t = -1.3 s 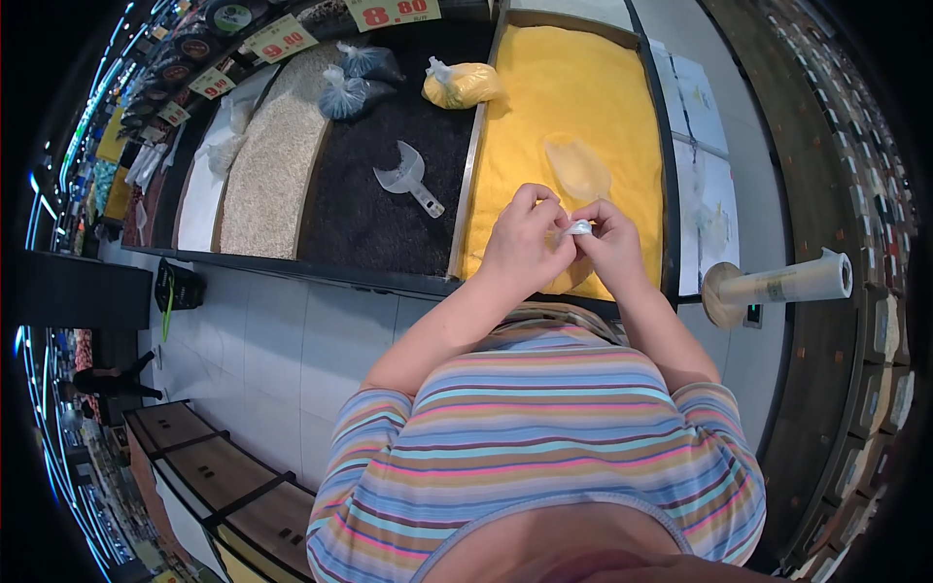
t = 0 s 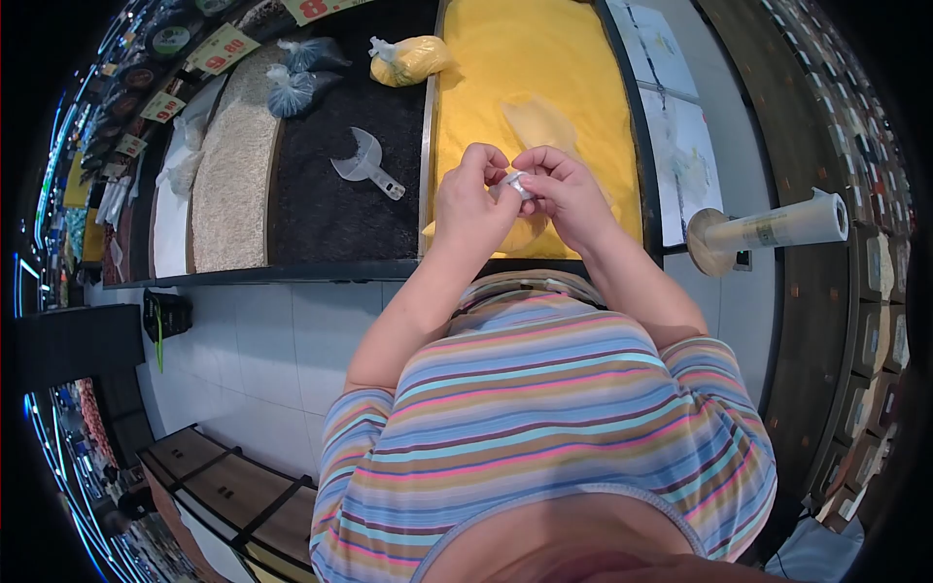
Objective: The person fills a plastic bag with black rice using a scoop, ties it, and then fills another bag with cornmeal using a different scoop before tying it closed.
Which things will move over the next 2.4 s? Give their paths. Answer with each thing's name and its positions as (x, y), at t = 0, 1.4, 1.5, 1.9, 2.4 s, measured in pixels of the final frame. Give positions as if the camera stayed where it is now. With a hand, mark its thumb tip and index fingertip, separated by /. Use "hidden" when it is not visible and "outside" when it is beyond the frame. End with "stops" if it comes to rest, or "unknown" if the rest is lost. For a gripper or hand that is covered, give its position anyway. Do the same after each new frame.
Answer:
plastic bag of yellow cornmeal: (516, 233) (501, 205) (505, 201) (496, 191) (429, 79)
left hand: (513, 183)/(498, 166) (501, 164)/(496, 148) (497, 162)/(490, 146) (494, 153)/(489, 140) (397, 45)/(391, 46)
right hand: (524, 175)/(518, 166) (518, 149)/(521, 147) (518, 144)/(521, 142) (507, 140)/(505, 135) (533, 145)/(525, 127)

